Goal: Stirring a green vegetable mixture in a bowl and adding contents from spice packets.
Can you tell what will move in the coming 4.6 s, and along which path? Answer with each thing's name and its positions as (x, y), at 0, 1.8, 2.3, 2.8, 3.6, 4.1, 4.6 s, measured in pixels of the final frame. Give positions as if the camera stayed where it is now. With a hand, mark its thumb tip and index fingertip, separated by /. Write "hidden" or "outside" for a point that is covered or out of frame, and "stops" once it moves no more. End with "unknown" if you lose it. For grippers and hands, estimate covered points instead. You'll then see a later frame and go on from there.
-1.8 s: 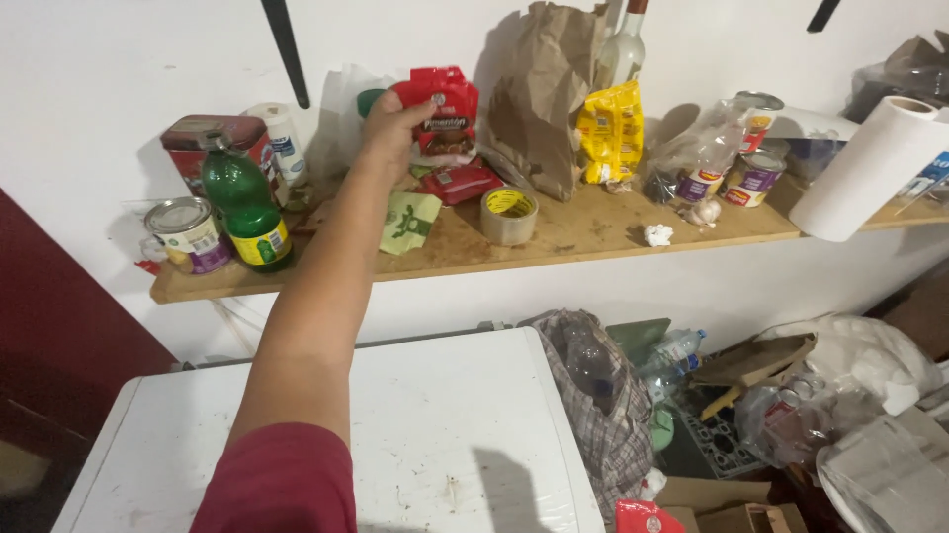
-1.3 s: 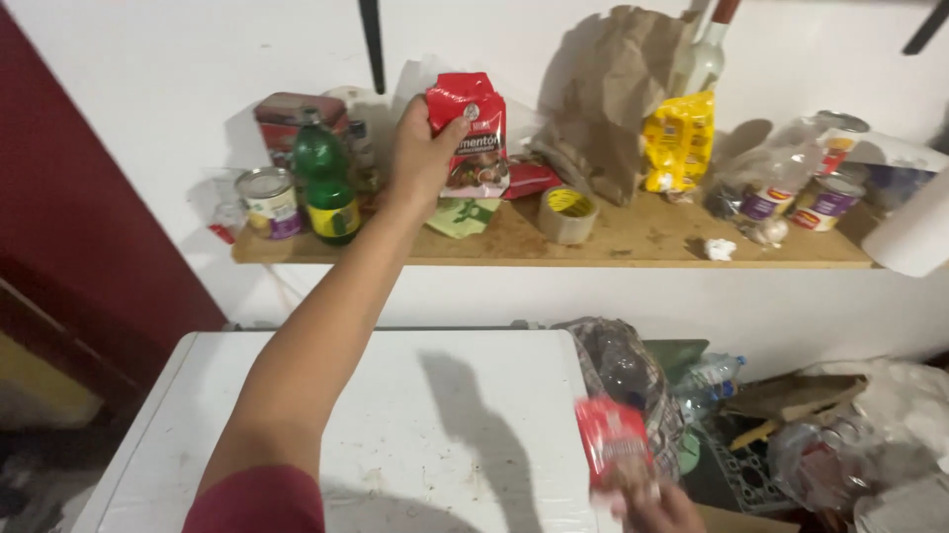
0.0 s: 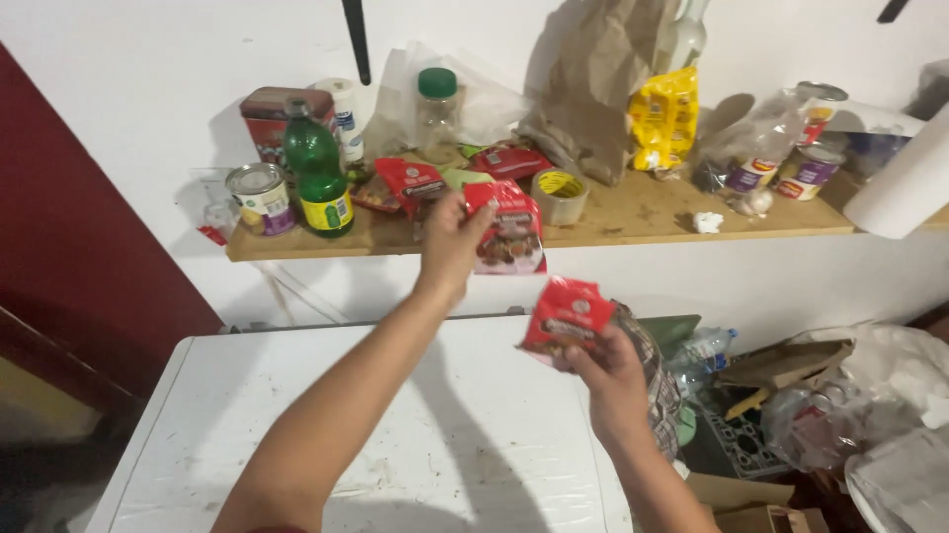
red paprika spice packet: (565, 321) hidden hidden hidden (602, 437) (585, 432) (570, 451)
red nutmeg spice packet: (504, 227) (479, 226) stops
red spice packet with barcode: (509, 160) (529, 159) (541, 140) (529, 121) (603, 393) (578, 386) (569, 404)
left hand: (491, 207)/(486, 203) (505, 178)/(498, 161) (506, 129)/(511, 127) (487, 108)/(498, 104) (575, 410)/(571, 409) (520, 395)/(535, 382) (552, 382)/(557, 366)

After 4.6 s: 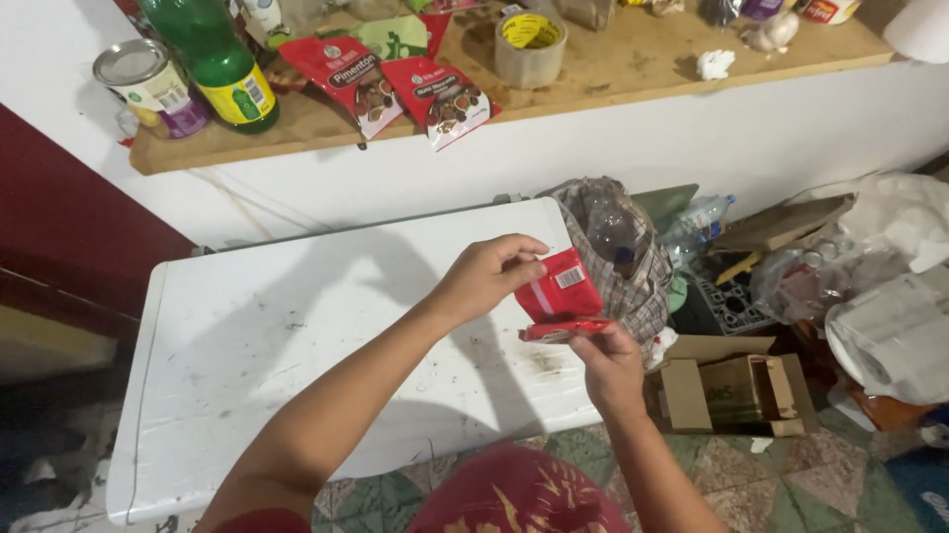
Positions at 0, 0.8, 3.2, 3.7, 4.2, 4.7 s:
red paprika spice packet: (564, 330) (544, 356) (683, 409) (702, 458) outside outside
red spice packet with barcode: (558, 287) (545, 308) (672, 395) (731, 465) outside outside
left hand: (540, 265)/(545, 249) (553, 274)/(561, 269) (470, 80)/(469, 41) (712, 493)/(735, 446) outside outside
right hand: (573, 338)/(581, 326) (551, 365)/(559, 356) (707, 402)/(671, 392) (742, 500)/(740, 477) outside outside

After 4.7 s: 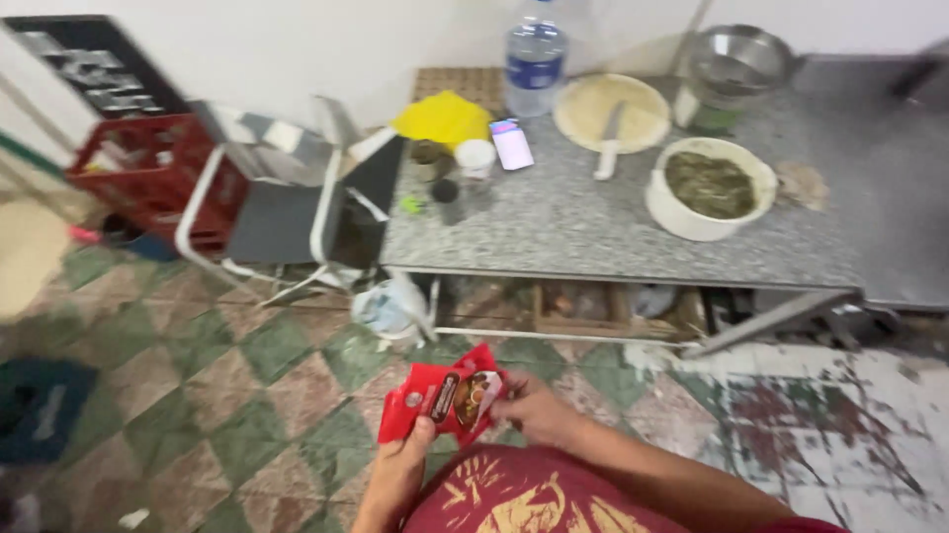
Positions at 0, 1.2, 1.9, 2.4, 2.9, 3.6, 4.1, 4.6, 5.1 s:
red paprika spice packet: (434, 403) (620, 186) (652, 186) (666, 175) (656, 185) (648, 199) (651, 204) (647, 208) (654, 202)
red spice packet with barcode: (480, 370) (853, 141) (784, 124) (807, 134) (783, 110) (778, 118) (796, 109) (767, 93) (812, 124)
left hand: (425, 419)/(415, 391) (628, 195)/(619, 183) (663, 192)/(653, 185) (674, 181)/(666, 172) (667, 190)/(658, 184) (659, 208)/(651, 201) (662, 216)/(654, 211) (659, 219)/(651, 214) (667, 211)/(659, 204)
right hand: (485, 411)/(481, 404) (850, 150)/(841, 143) (786, 135)/(794, 122) (810, 144)/(811, 130) (790, 123)/(798, 116) (783, 128)/(792, 120) (800, 124)/(810, 116) (773, 106)/(782, 100) (818, 137)/(824, 126)

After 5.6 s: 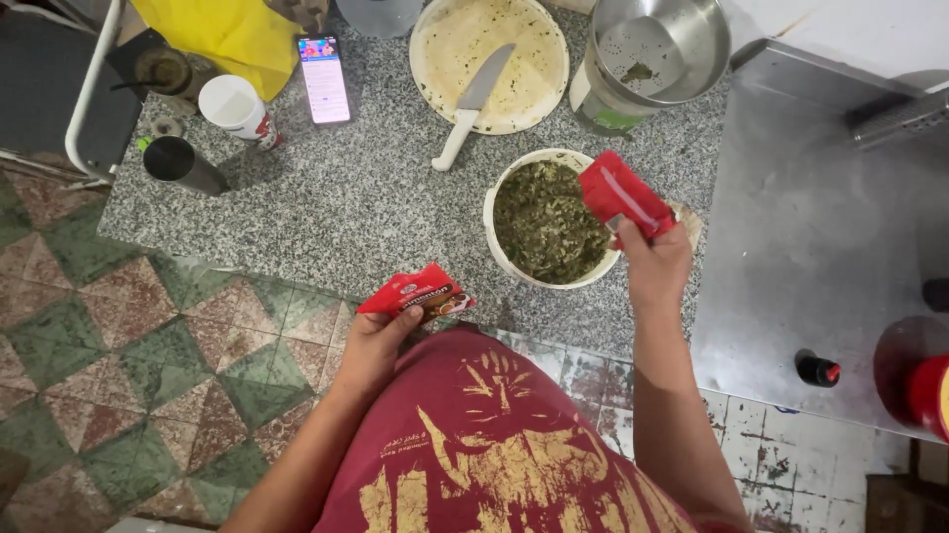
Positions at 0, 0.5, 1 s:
red spice packet with barcode: (626, 198) (652, 223) (614, 207)
right hand: (624, 223)/(636, 207) (649, 244)/(658, 232) (616, 230)/(627, 217)

